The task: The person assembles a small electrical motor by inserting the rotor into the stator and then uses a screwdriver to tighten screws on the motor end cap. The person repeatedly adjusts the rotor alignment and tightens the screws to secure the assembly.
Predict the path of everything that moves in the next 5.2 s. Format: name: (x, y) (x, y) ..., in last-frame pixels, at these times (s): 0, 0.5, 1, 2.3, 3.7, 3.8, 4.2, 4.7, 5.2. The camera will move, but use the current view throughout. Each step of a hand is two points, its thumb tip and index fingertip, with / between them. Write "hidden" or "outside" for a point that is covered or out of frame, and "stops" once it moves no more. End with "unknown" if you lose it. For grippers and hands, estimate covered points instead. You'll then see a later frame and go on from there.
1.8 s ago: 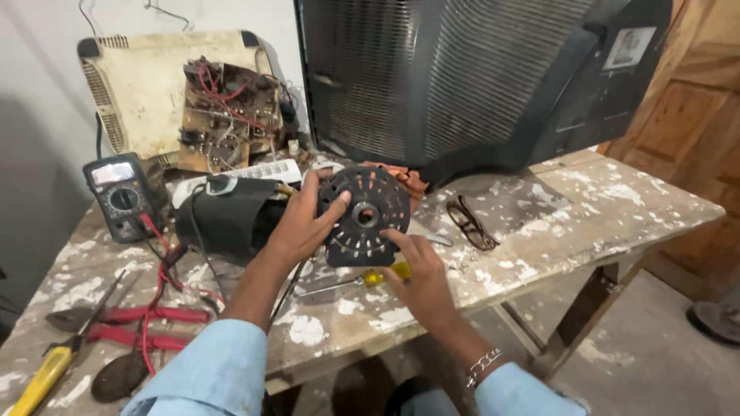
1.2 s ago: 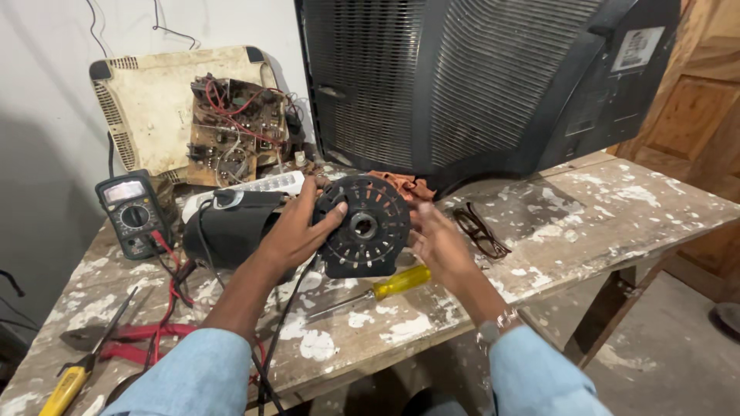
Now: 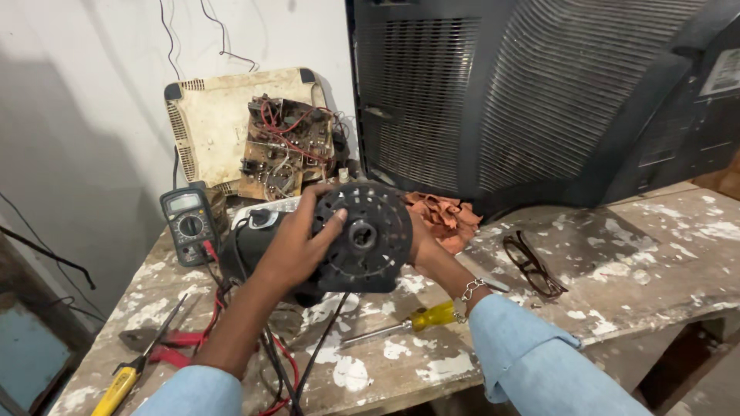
left hand: (342, 215)/(332, 192) (338, 230)/(326, 205) (347, 223)/(330, 195) (350, 212)/(337, 187) stops
right hand: (381, 209)/(366, 211) (386, 213)/(377, 221) (392, 229)/(397, 210) (396, 220)/(391, 231) (389, 206)/(388, 200) (388, 206)/(385, 201) stops

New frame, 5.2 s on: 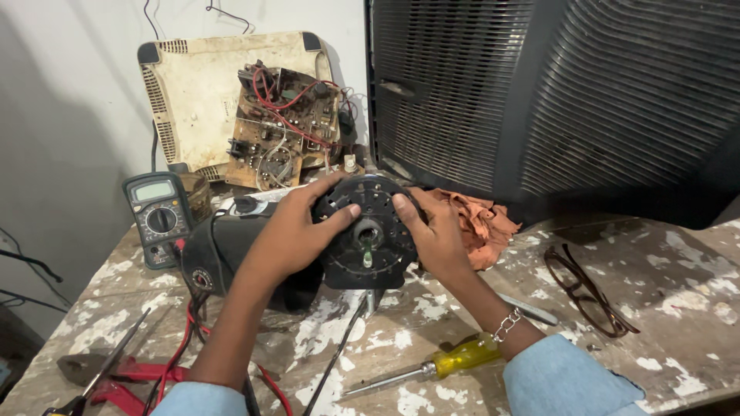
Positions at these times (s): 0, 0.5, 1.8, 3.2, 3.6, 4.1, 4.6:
black round perforated motor end cap: (369, 232) (368, 234) (380, 232) (387, 234) (386, 235) stops
left hand: (358, 211)/(348, 180) (357, 213)/(350, 183) (364, 200)/(358, 176) (371, 194)/(362, 175) (365, 198)/(364, 183) (360, 209)/(370, 185) (360, 210)/(371, 185)
right hand: (396, 198)/(393, 195) (396, 200)/(394, 201) (411, 194)/(405, 202) (421, 195)/(412, 205) (419, 204)/(414, 186) (410, 206)/(404, 184) (411, 208)/(405, 187)

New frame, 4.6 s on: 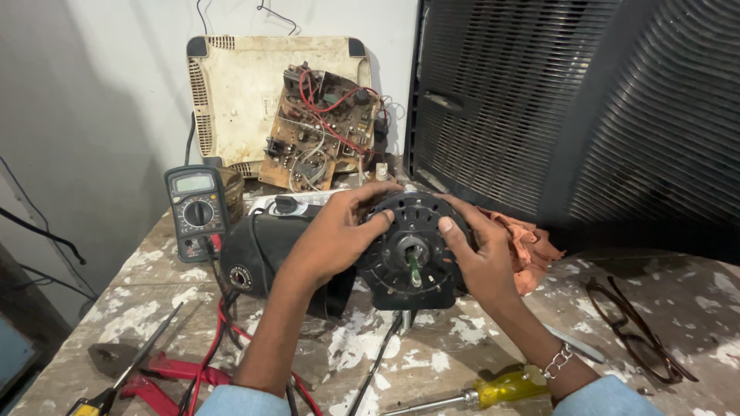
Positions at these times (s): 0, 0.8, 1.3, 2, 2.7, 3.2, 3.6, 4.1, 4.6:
black round perforated motor end cap: (413, 251) (410, 251) (408, 251) (406, 250) (412, 246) (412, 244) (410, 244) (412, 238) (408, 232)
left hand: (393, 218)/(403, 194) (390, 221)/(399, 194) (386, 225)/(379, 184) (376, 257)/(358, 227) (381, 263)/(372, 248) (382, 252)/(373, 230) (381, 250)/(375, 232) (384, 246)/(382, 231) (384, 237)/(381, 225)
right hand: (443, 221)/(437, 199) (439, 219)/(437, 193) (435, 221)/(434, 195) (436, 220)/(437, 195) (442, 217)/(441, 193) (444, 216)/(442, 193) (443, 217)/(441, 192) (440, 213)/(441, 191) (511, 290)/(503, 282)

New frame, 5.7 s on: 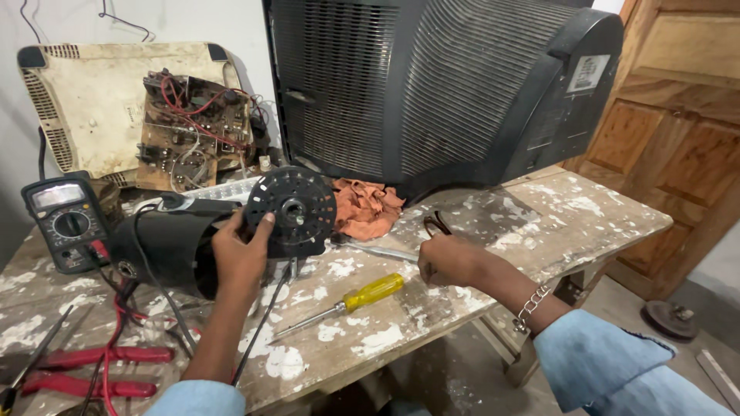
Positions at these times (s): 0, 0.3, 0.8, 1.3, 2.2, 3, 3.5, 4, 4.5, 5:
black round perforated motor end cap: (291, 213) (292, 213) (283, 215) (296, 215) (310, 213) stops
left hand: (272, 213)/(265, 201) (270, 215)/(265, 204) (263, 220)/(261, 211) (272, 221)/(269, 213) (287, 218)/(279, 212) (287, 217)/(270, 218) (283, 218)/(277, 211) stops
right hand: (435, 281)/(430, 280) (434, 281)/(430, 280) (392, 276)/(389, 270) (329, 224)/(322, 215) (332, 215)/(329, 208) (339, 219)/(332, 214) (333, 220)/(331, 209) (341, 224)/(323, 203) (335, 220)/(331, 211) (338, 221)/(328, 213)

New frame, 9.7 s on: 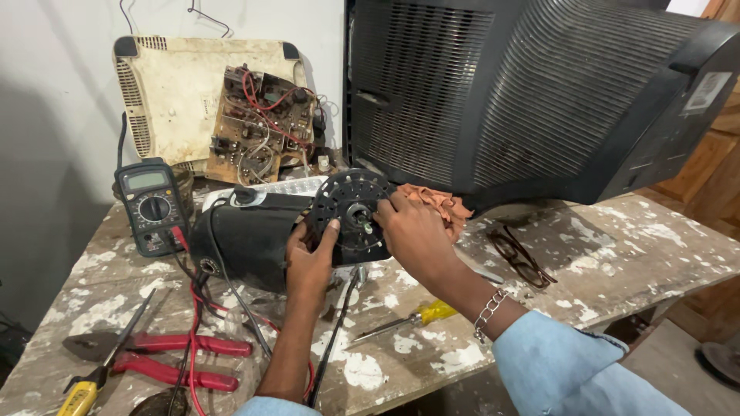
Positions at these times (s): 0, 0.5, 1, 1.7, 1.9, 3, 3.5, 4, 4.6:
yellow-handled screwdriver: (419, 317) (419, 317) (419, 317) (419, 317) (419, 317) (443, 262) (417, 248) stops
right hand: (377, 219)/(387, 217) (376, 219)/(383, 215) (386, 224)/(382, 217) (384, 226)/(381, 216) (381, 225)/(381, 216) (441, 277)/(429, 249) (425, 275)/(406, 243) (421, 269)/(405, 235) (425, 268)/(408, 236)

